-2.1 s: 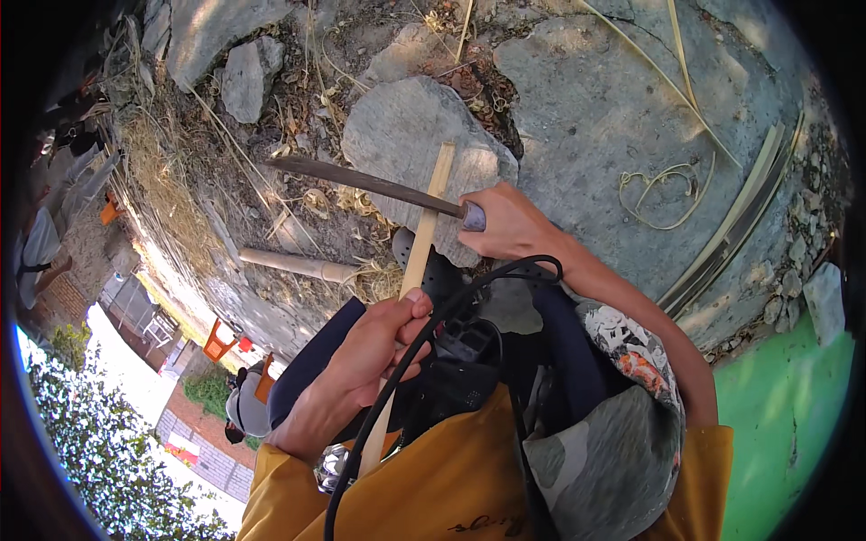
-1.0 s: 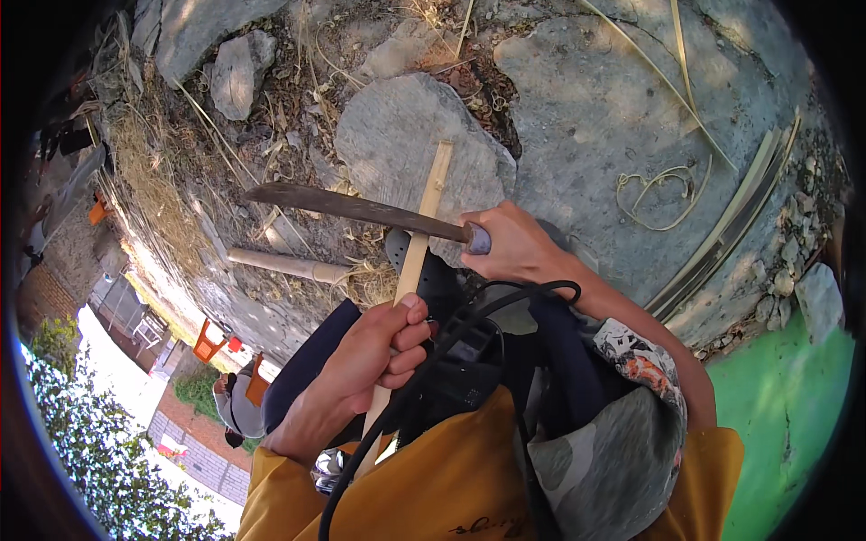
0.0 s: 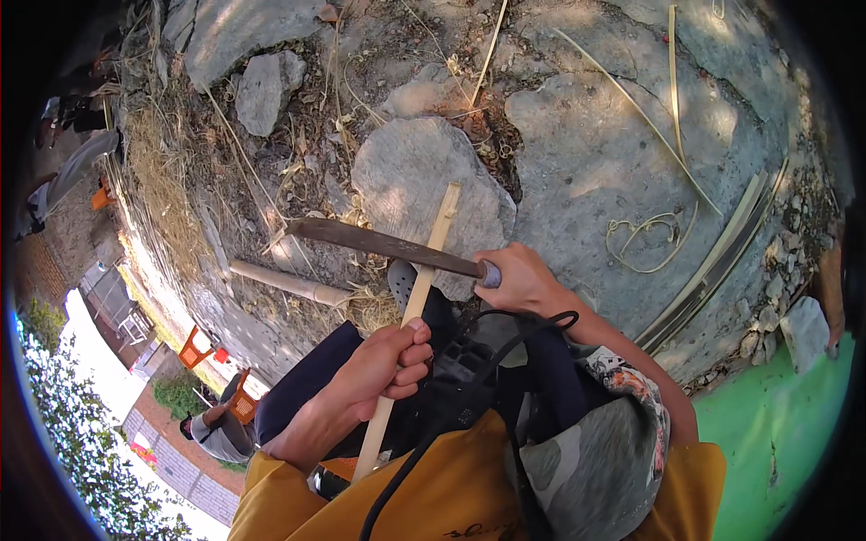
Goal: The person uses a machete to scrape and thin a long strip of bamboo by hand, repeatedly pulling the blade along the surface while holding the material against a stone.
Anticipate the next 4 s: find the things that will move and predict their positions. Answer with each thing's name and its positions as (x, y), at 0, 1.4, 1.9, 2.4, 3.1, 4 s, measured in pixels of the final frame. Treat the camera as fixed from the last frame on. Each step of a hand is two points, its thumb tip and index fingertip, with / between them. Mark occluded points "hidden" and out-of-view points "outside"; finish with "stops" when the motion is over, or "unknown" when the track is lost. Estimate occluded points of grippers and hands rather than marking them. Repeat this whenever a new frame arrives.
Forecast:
machete with gray handle: (392, 246) (448, 212) (626, 156) (567, 162) (567, 143) (365, 257)
long pale bamboo strip: (410, 322) (416, 330) (328, 352) (308, 356) (341, 333) (379, 320)
left hand: (420, 323)/(419, 339) (423, 320)/(435, 312) (336, 349)/(340, 333) (315, 352)/(326, 352) (363, 327)/(363, 339) (389, 303)/(397, 327)
right hand: (483, 273)/(485, 260) (518, 262)/(532, 248) (618, 220)/(628, 223) (579, 223)/(598, 219) (572, 237)/(577, 235) (453, 301)/(447, 280)

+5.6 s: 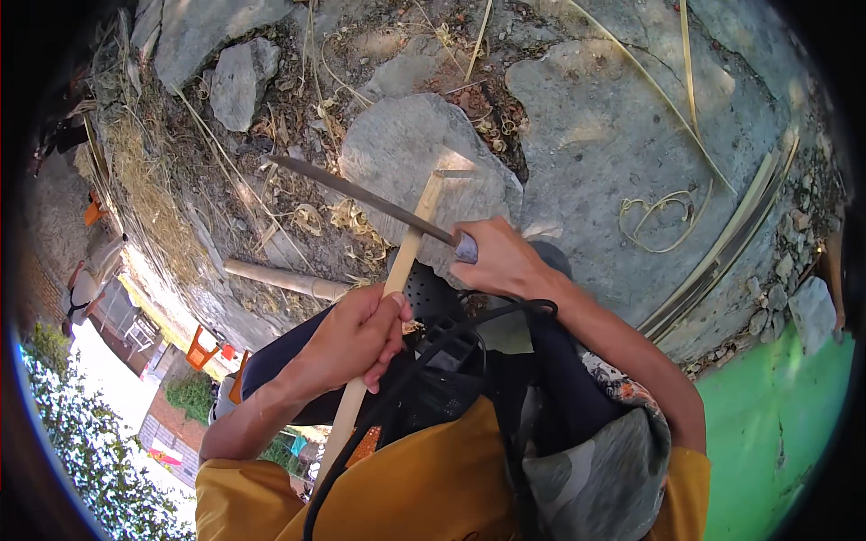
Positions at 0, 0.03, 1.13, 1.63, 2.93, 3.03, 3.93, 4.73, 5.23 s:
machete with gray handle: (376, 203) (372, 215) (399, 180) (385, 217) (426, 173) (396, 215) (624, 133) (609, 164) (624, 173)
long pale bamboo strip: (383, 310) (384, 313) (384, 307) (381, 311) (387, 302) (382, 302) (369, 284) (379, 432) (393, 481)
left hand: (401, 295)/(405, 321) (401, 295)/(405, 322) (403, 290)/(406, 313) (401, 292)/(400, 317) (401, 289)/(404, 311) (397, 292)/(400, 313) (380, 264)/(385, 273) (387, 439)/(393, 431) (381, 467)/(405, 494)
right hand: (465, 251)/(466, 240) (467, 256)/(468, 244) (474, 240)/(473, 229) (479, 266)/(477, 251) (494, 235)/(496, 225) (486, 268)/(486, 251) (616, 226)/(624, 221) (598, 234)/(614, 226) (608, 243)/(619, 237)

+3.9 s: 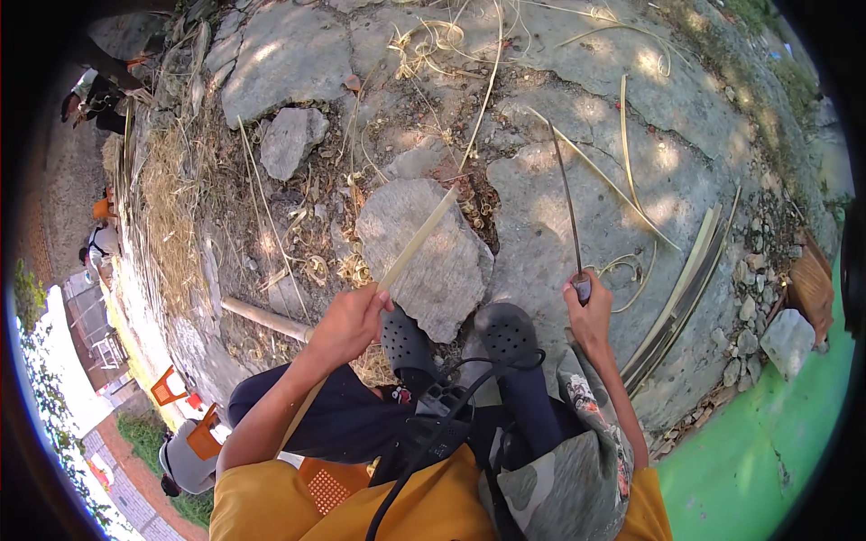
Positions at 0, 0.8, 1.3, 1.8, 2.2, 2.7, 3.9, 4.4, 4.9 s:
machete with gray handle: (570, 210) (565, 243) (578, 249) (549, 233) (432, 270) (421, 267) (413, 254) (415, 256) (406, 265)
long pale bamboo strip: (369, 304) (374, 343) (380, 362) (358, 343) (383, 355) (394, 354) stops
left hand: (382, 287)/(382, 300) (378, 351)/(383, 349) (371, 362)/(392, 349) (371, 324)/(375, 329) (399, 340)/(407, 337) (406, 345)/(409, 338) (407, 342)/(415, 345) (414, 339)/(419, 342) (414, 338)/(423, 339)
right hand: (567, 282)/(574, 280) (558, 302)/(573, 297) (567, 308)/(578, 305) (564, 298)/(564, 298) (480, 310)/(491, 307) (464, 299)/(475, 310) (454, 283)/(473, 296) (458, 282)/(478, 299) (455, 288)/(474, 303)

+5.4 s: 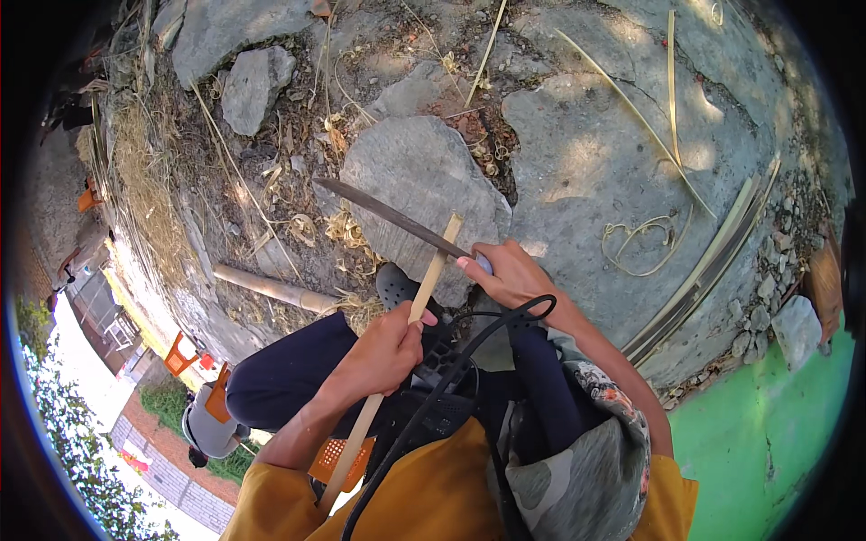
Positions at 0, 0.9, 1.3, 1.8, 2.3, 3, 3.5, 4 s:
machete with gray handle: (403, 222) (411, 212) (405, 217) (415, 212) (424, 213) (440, 212) (446, 213) (448, 215)
right hand: (463, 254)/(484, 266) (465, 249)/(485, 263) (461, 248)/(486, 261) (467, 243)/(489, 252) (477, 245)/(497, 256) (495, 246)/(511, 251) (500, 251)/(517, 259) (499, 253)/(515, 264)

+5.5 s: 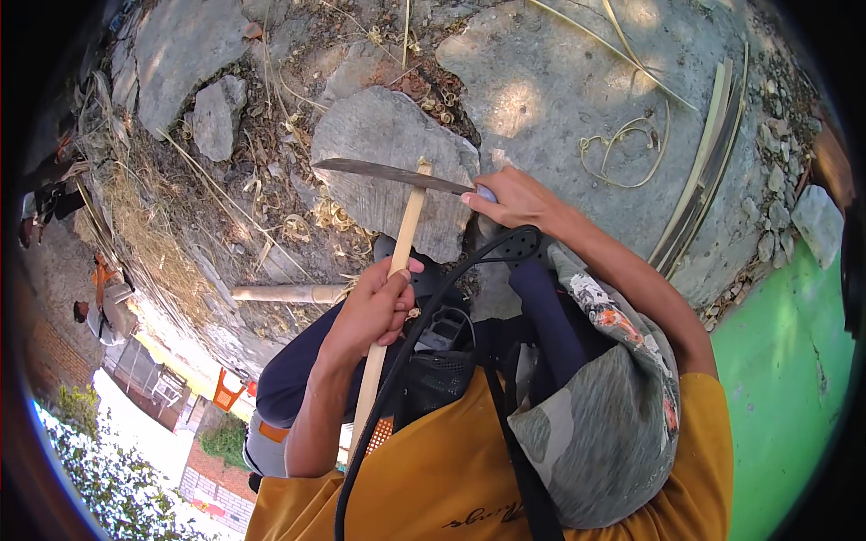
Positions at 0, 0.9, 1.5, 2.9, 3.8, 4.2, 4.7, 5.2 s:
machete with gray handle: (406, 176) (409, 160) (409, 164) (404, 129) (398, 138) (392, 130) (381, 143) (383, 137)
long pale bamboo strip: (392, 288) (394, 287) (384, 303) (282, 321) (331, 321) (346, 324) stops
left hand: (405, 270)/(419, 268) (407, 264)/(421, 260) (401, 261)/(415, 263) (403, 158)/(380, 166) (414, 162)/(391, 163) stops
right hand: (465, 196)/(490, 200) (465, 174)/(493, 181) (461, 185)/(487, 190) (472, 177)/(475, 163) (462, 176)/(474, 169) (456, 173)/(468, 167) (454, 182)/(466, 171) (449, 175)/(464, 166)

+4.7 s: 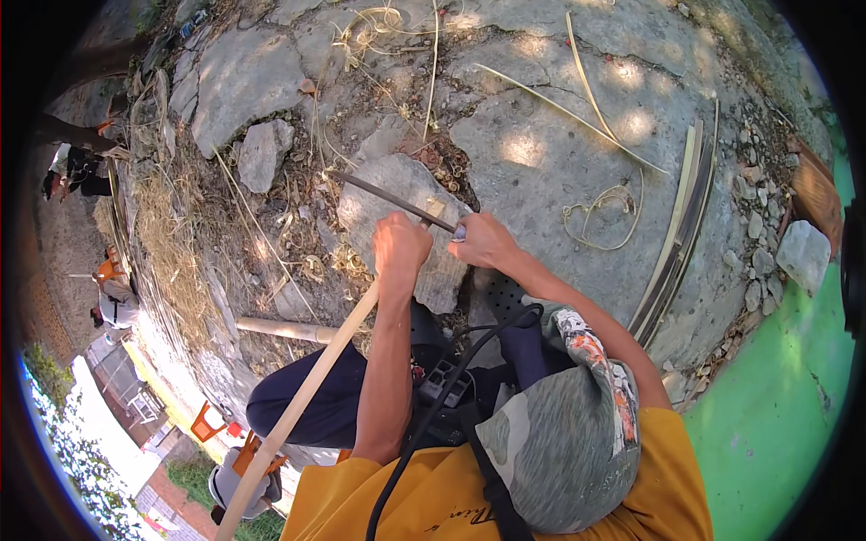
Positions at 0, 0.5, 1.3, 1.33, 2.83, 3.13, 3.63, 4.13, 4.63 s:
machete with gray handle: (399, 203) (401, 198) (440, 208) (439, 208) (435, 217) (434, 217) (423, 219) (423, 215) (432, 211)
long pale bamboo strip: (340, 344) (341, 348) (364, 348) (367, 346) (365, 347) (357, 348) (362, 352) (354, 347) (348, 336)
left hand: (423, 223)/(408, 224) (421, 223)/(408, 221) (439, 231)/(426, 238) (441, 232)/(427, 239) (434, 243)/(420, 253) (431, 240)/(420, 249) (435, 239)/(421, 245) (431, 238)/(420, 245) (437, 230)/(420, 234)
right hand: (456, 243)/(467, 235) (452, 237)/(466, 232) (492, 253)/(503, 250) (493, 252)/(503, 249) (489, 259)/(496, 254) (489, 260)/(497, 254) (479, 258)/(488, 250) (479, 259)/(488, 254) (486, 255)/(495, 251)

